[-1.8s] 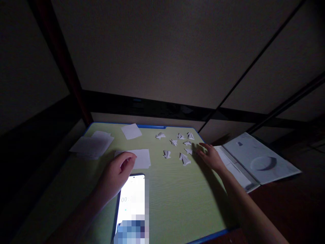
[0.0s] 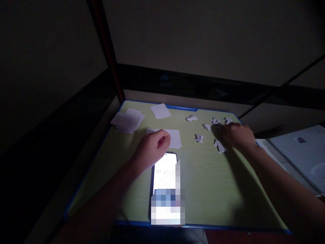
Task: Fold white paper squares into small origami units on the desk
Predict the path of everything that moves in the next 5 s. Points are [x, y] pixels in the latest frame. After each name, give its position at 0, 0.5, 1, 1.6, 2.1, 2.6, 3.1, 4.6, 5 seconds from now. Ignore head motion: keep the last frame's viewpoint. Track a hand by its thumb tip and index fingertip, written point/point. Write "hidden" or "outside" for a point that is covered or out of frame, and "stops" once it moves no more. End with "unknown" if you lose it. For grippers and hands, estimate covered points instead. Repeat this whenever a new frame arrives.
stack of white paper strips: [168, 138] [168, 138] [163, 138] [164, 140] [166, 136] [168, 131] [171, 132] stops
left hand: [168, 139]/[169, 143] [144, 129]/[145, 132] [151, 140]/[147, 146] [153, 137]/[151, 143] [156, 134]/[155, 133] [155, 132]/[154, 130] [158, 133]/[157, 131] [162, 131]/[157, 130] [162, 131]/[157, 129]
right hand: [224, 131]/[224, 131] [216, 130]/[212, 125] [170, 147]/[166, 128] [176, 151]/[171, 130] [175, 143]/[172, 128] [180, 123]/[179, 123] [183, 121]/[179, 122] [186, 121]/[179, 124] [184, 123]/[178, 127]

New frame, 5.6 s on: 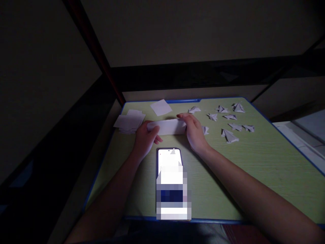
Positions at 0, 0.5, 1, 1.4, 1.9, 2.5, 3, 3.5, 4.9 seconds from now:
bunch of white paper squares: [129, 120] [129, 120] [129, 120] [134, 117] [135, 116] [130, 102] [173, 112] [196, 107] [205, 107]
left hand: [161, 127]/[157, 127] [158, 127]/[155, 127] [130, 120]/[129, 117] [143, 128]/[133, 122] [141, 126]/[135, 122] [126, 108]/[126, 110] [155, 108]/[156, 119] [142, 107]/[147, 110] [131, 123]/[124, 125]
right hand: [184, 116]/[178, 119] [180, 121]/[181, 121] [181, 125]/[181, 122] [184, 123]/[184, 117] [186, 125]/[184, 122] [184, 127]/[182, 125] [184, 118]/[179, 120] [197, 113]/[198, 109] [205, 111]/[209, 109]

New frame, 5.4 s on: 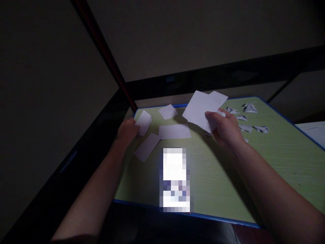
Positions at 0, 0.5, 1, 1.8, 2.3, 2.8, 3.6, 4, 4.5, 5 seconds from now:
bunch of white paper squares: [204, 110] [203, 110] [203, 111] [200, 113] [174, 107] [162, 110] [164, 112] stops
plain white paper strip: [147, 147] [147, 147] [147, 147] [151, 157] [144, 158] [144, 158] [161, 165] [167, 157] [173, 141] [172, 137]
plain white paper strip: [143, 123] [128, 112] [147, 143] [151, 155] [143, 157] [143, 157] [163, 164] [170, 156] [178, 140] [181, 134]
left hand: [138, 127]/[136, 126] [125, 121]/[123, 116] [143, 148]/[143, 144] [150, 163]/[145, 153] [138, 168]/[139, 164] [137, 158]/[142, 158] [163, 161]/[176, 158] [172, 151]/[185, 158] [177, 132]/[187, 137] [176, 128]/[186, 136]
right hand: [206, 114]/[210, 111] [205, 114]/[209, 111] [205, 114]/[208, 111] [202, 116]/[205, 114] [177, 110]/[180, 108] [165, 109]/[167, 103] [151, 132]/[152, 135] [164, 137]/[162, 133] [180, 127]/[184, 131] [188, 122]/[188, 122]

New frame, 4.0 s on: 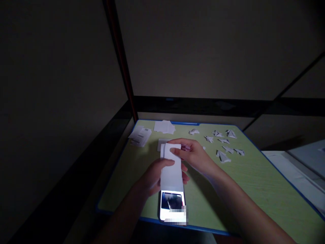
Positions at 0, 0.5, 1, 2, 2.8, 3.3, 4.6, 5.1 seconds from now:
plain white paper strip: [169, 168] [175, 151] [172, 146] [173, 145] [175, 149] [174, 150] [172, 148] [170, 146]
plain white paper strip: [173, 167] [179, 154] [181, 148] [182, 147] [181, 150] [180, 151] [178, 152] [179, 148]
left hand: [175, 162]/[185, 171] [179, 146]/[186, 151] [178, 143]/[184, 151] [176, 146]/[180, 148] [179, 154]/[185, 151] [180, 154]/[188, 151] [181, 151]/[185, 153] [178, 149]/[181, 155]
right hand: [170, 149]/[166, 146] [182, 142]/[185, 146] [188, 139]/[187, 138] [184, 139]/[185, 136] [186, 139]/[187, 140] [186, 140]/[187, 138] [184, 142]/[187, 142] [187, 141]/[190, 142]

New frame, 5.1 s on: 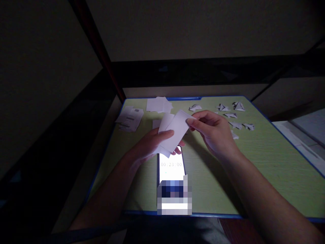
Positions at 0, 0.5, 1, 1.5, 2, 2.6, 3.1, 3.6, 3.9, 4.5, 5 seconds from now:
plain white paper strip: [165, 131] [165, 150] [129, 153] stops
plain white paper strip: [177, 130] [179, 136] [185, 126] [188, 124] [191, 123] [190, 124] [189, 124] [184, 128] [181, 128] [177, 140] [175, 173]
white paper strip with gray print: [131, 119] [131, 119] [132, 119] [134, 117] [133, 119] [132, 118] [131, 116] [150, 112] [175, 117] [165, 136] [157, 183]
left hand: [176, 132]/[181, 139] [173, 143]/[173, 149] [128, 126]/[126, 124] [135, 125]/[129, 124] [132, 127]/[126, 120] [129, 124]/[125, 116] [125, 121]/[124, 114] [147, 119]/[144, 115] [175, 129]/[172, 123] [180, 141]/[194, 143] [174, 162]/[196, 160]
right hand: [188, 121]/[192, 121] [188, 123]/[191, 122] [196, 117]/[198, 117] [201, 114]/[204, 114] [202, 113]/[205, 114] [200, 115]/[204, 115] [199, 115]/[202, 116] [198, 116]/[200, 117] [192, 115]/[195, 117] [177, 122]/[179, 113] [164, 133]/[154, 142]

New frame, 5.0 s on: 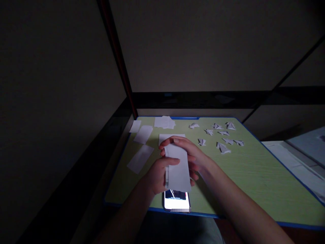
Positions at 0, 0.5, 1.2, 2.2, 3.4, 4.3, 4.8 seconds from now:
plain white paper strip: [178, 167] [170, 171] [148, 164] [150, 159] [149, 175] [151, 175] [147, 180]
white paper strip with gray print: [168, 169] [169, 171] [146, 161] [148, 158] [148, 174] [151, 174] [146, 180]
left hand: [178, 160]/[193, 161] [172, 163]/[183, 165] [153, 159]/[152, 152] [152, 151]/[154, 142] [158, 173]/[156, 172] [158, 174]/[160, 172] [152, 176]/[157, 172]
right hand: [172, 139]/[165, 146] [173, 137]/[166, 141] [184, 149]/[182, 148] [163, 178]/[169, 167] [154, 169]/[146, 171] [159, 167]/[155, 167] [151, 132]/[152, 131]

